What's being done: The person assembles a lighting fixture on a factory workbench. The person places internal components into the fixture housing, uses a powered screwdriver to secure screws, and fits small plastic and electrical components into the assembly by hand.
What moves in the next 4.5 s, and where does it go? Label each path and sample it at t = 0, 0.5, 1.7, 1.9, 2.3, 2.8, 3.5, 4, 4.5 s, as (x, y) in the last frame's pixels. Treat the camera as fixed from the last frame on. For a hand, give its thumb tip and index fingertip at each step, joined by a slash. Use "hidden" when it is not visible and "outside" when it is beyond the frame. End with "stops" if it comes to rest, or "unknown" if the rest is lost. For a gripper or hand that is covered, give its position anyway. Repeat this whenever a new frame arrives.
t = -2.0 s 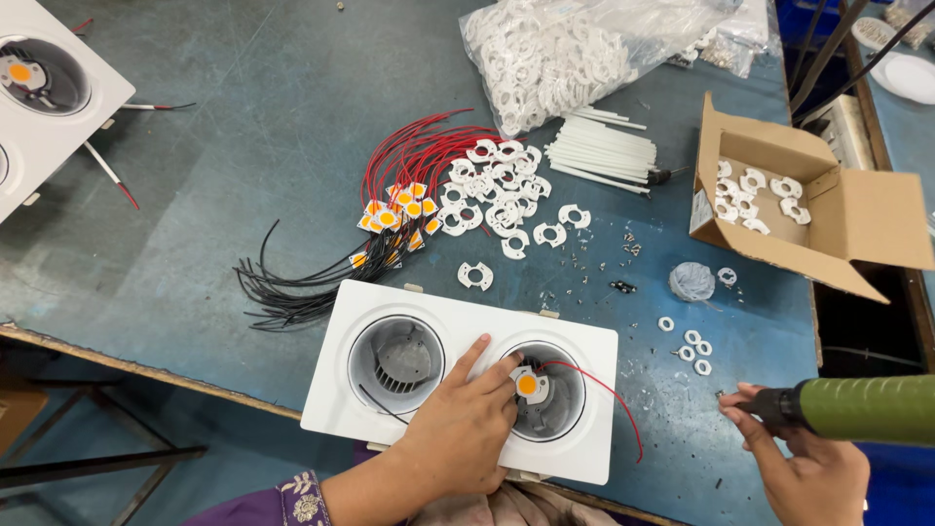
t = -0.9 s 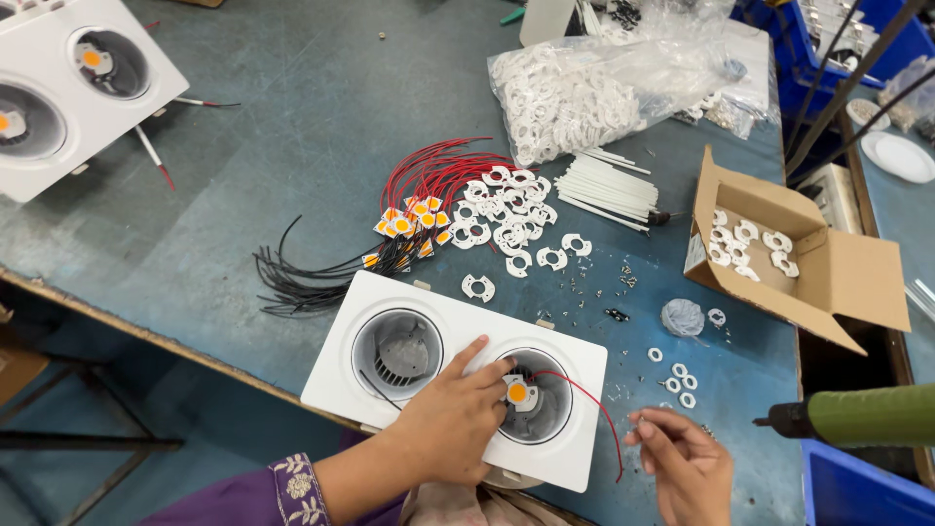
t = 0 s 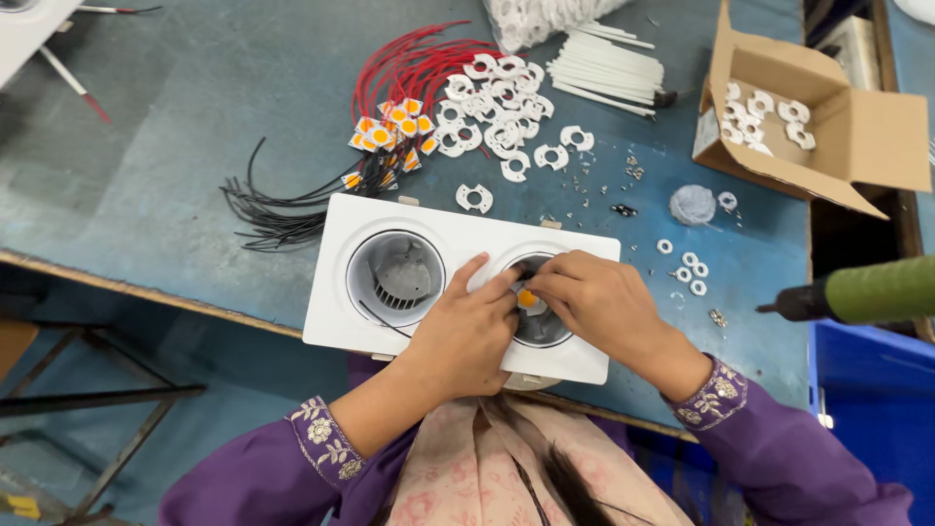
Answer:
white twin-socket light fixture housing: (463, 286) (462, 283) (471, 298) (471, 298) (471, 283) stops
wired LED module in white holder: (527, 298) hidden (531, 304) (538, 297) (541, 293) stops
left hand: (499, 364)/(501, 322) (493, 360)/(497, 318) (556, 302)/(553, 288) (557, 297)/(552, 286) (520, 289)/(517, 286) (512, 290)/(506, 284) (519, 292)/(516, 291) (511, 293)/(507, 292) (511, 296)/(504, 295)
right hand: (543, 295)/(533, 286) (540, 321)/(541, 324) (567, 299)/(563, 292) (564, 296)/(561, 289) (540, 305)/(549, 279) (535, 304)/(539, 280) (554, 299)/(547, 276) (550, 299)/(551, 279) (546, 298)/(550, 283)

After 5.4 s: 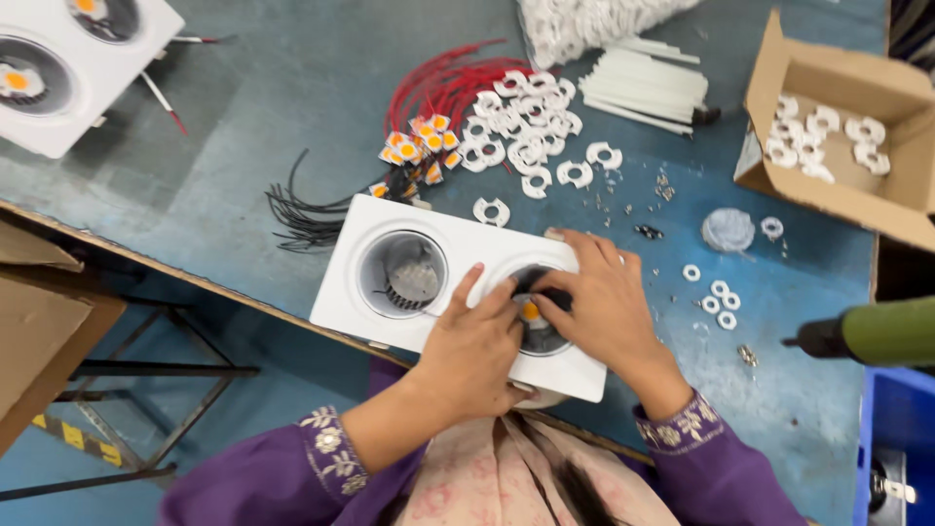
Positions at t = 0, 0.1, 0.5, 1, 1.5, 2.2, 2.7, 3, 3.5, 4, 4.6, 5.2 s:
white twin-socket light fixture housing: (467, 295) (465, 299) (463, 297) (448, 282) (452, 278) (453, 278) (453, 279) (454, 281) (451, 281) (449, 282) (429, 273) (439, 275)
green electric screwdriver: (877, 335) (877, 335) (877, 335) (765, 331) (733, 342) (722, 339) (710, 323) (685, 270) (690, 259) (693, 256) (702, 256) (682, 232)
wired LED module in white holder: (532, 311) (532, 314) (526, 313) (518, 305) (514, 298) (515, 297) (513, 295) (517, 296) (520, 295) (517, 296) (502, 298) (513, 300)
left hand: (533, 398)/(509, 327) (524, 393)/(507, 332) (510, 366)/(501, 331) (495, 343)/(495, 329) (495, 340)/(493, 325) (494, 336)/(496, 320) (495, 339)/(495, 324) (499, 345)/(501, 329) (501, 354)/(504, 329) (498, 348)/(501, 327) (466, 333)/(483, 315) (469, 338)/(486, 261)
right hand: (538, 304)/(540, 291) (546, 301)/(548, 284) (690, 392)/(701, 337) (820, 395)/(708, 270) (730, 375)/(633, 297) (727, 378)/(632, 298) (710, 351)/(618, 276) (661, 297)/(579, 241) (655, 298)/(573, 245) (666, 294)/(576, 248) (664, 301)/(580, 242) (643, 287)/(558, 242)

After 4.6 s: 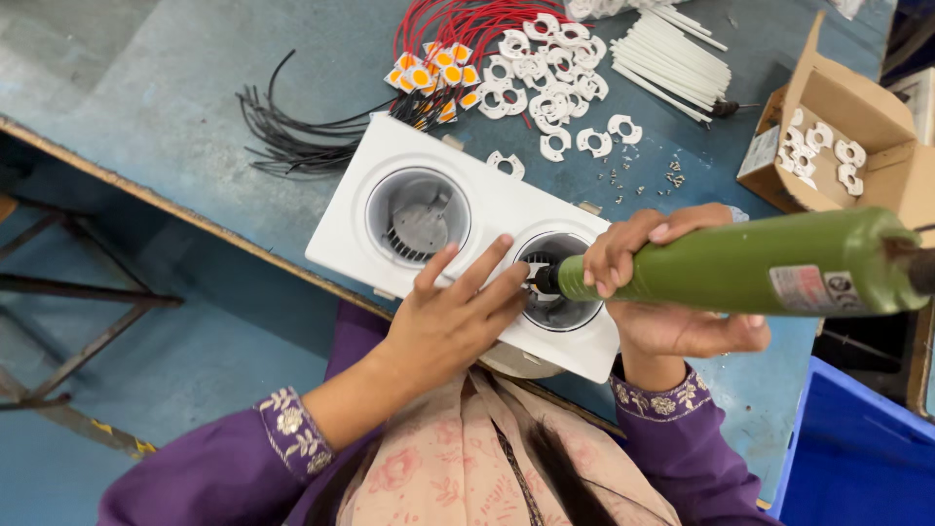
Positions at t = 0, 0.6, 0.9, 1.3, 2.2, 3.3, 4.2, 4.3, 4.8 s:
green electric screwdriver: (738, 266) (718, 255) (726, 248) (744, 281) (752, 282) (730, 255) (711, 278) (709, 268) (797, 272)
left hand: (501, 314)/(519, 297) (488, 318)/(526, 239) (491, 318)/(529, 239) (499, 322)/(530, 238) (503, 311)/(532, 236) (506, 307)/(533, 239) (504, 312)/(530, 236) (502, 314)/(530, 237) (507, 310)/(539, 240)
right hand: (773, 314)/(667, 239) (763, 299)/(650, 237) (774, 293)/(655, 236) (783, 336)/(676, 253) (844, 349)/(678, 266) (797, 305)/(662, 242) (756, 330)/(620, 260) (750, 315)/(618, 253) (878, 337)/(708, 257)

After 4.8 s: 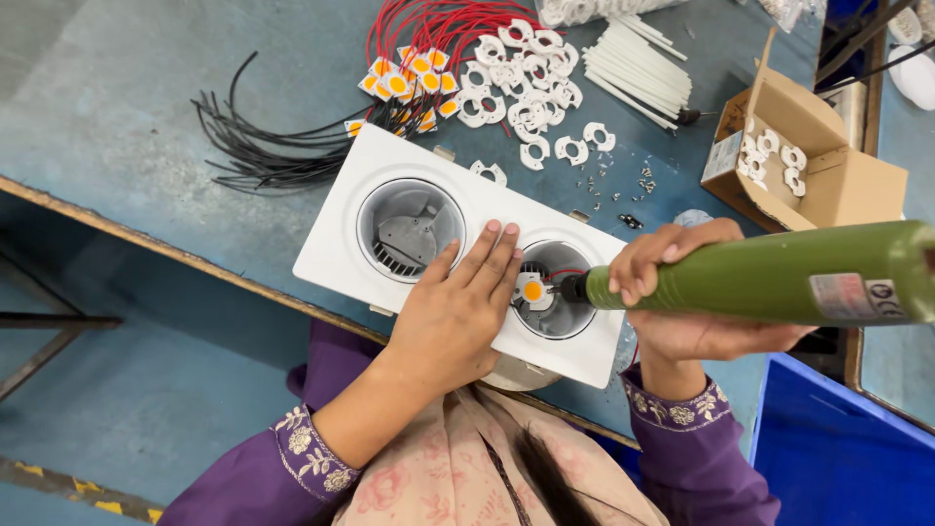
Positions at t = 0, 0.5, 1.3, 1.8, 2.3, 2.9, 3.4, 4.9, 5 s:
white twin-socket light fixture housing: (470, 254) (472, 250) (461, 246) (472, 252) (476, 274) (491, 279) stops
green electric screwdriver: (760, 279) (729, 268) (689, 266) (732, 279) (882, 272) (934, 381) hidden outside outside
left hand: (481, 323)/(513, 251) (482, 319)/(512, 246) (486, 315)/(506, 248) (488, 330)/(512, 252) (462, 344)/(507, 256) (223, 266)/(156, 184) (331, 274)/(300, 219) (611, 491)/(629, 460) (602, 463)/(617, 430)
right hand: (834, 339)/(677, 266) (817, 338)/(669, 265) (789, 350)/(648, 281) (786, 367)/(654, 284) outside/(847, 238) (838, 329)/(836, 268) (834, 346)/(826, 291) (798, 396)/(780, 377) (785, 396)/(773, 385)

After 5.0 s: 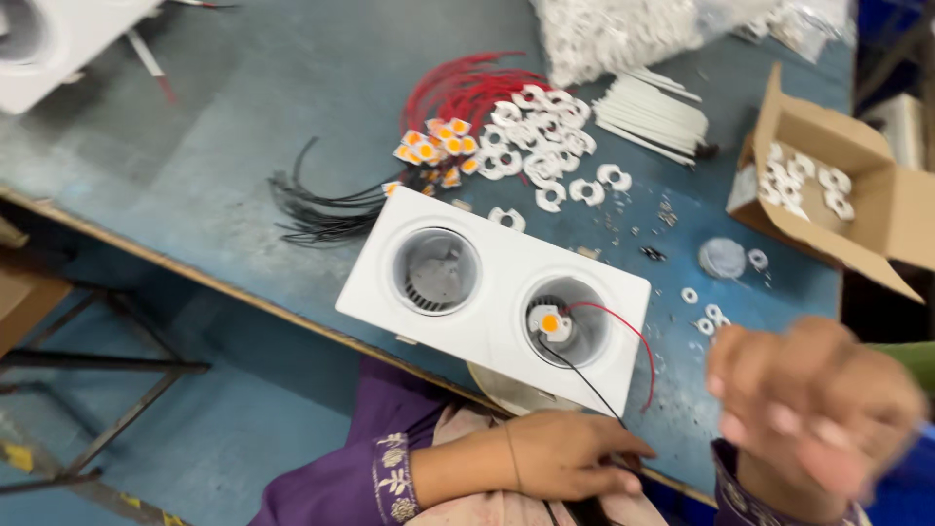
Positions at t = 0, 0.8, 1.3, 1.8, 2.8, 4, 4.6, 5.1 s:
white twin-socket light fixture housing: (498, 298) (506, 314) (473, 209) (448, 306) (494, 304) (501, 322) (492, 314) (492, 314)
wired LED module in white holder: (549, 323) (557, 340) (492, 293) (380, 332) (428, 303) (428, 314) stops
white plastic LED holder ring: hidden hidden hidden hidden hidden hidden (589, 208) (601, 357)
left hand: (635, 491)/(654, 461) (494, 388)/(508, 376) (404, 201)/(425, 188) (467, 240)/(478, 227) (511, 230)/(509, 216) (491, 197)/(510, 168) (586, 195)/(570, 194) (477, 115)/(470, 118)
right hand: (782, 414)/(780, 406) (549, 274)/(547, 258) (569, 242)/(556, 199) (461, 453)/(453, 356) (557, 382)/(561, 346) (602, 388)/(607, 384) (643, 304)/(641, 263) (630, 364)/(617, 353)

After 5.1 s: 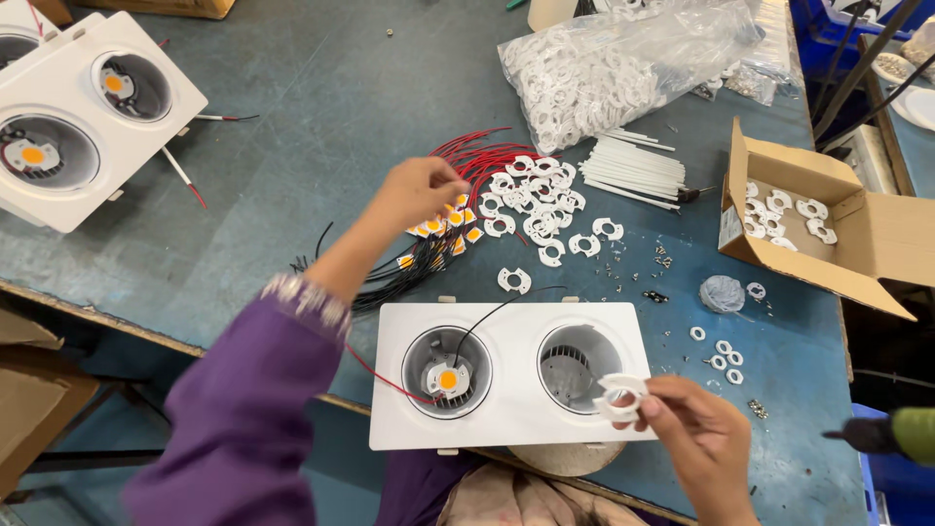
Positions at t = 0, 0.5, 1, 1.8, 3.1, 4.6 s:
white plastic LED holder ring: (621, 399) (645, 415) (610, 345) hidden (574, 395) (563, 391)
LED chip with red and black wires: hidden (450, 201) (378, 79) (533, 457) (546, 403) (562, 396)
left hand: (467, 186)/(461, 188) (459, 205)/(452, 197) (376, 74)/(365, 72) (531, 470)/(516, 441) (525, 411)/(531, 387) (538, 413)/(535, 388)
right hand: (650, 402)/(635, 393) (676, 421)/(659, 411) (634, 351)/(620, 345) (675, 522)/(658, 525) (595, 394)/(580, 391) (579, 405)/(571, 390)

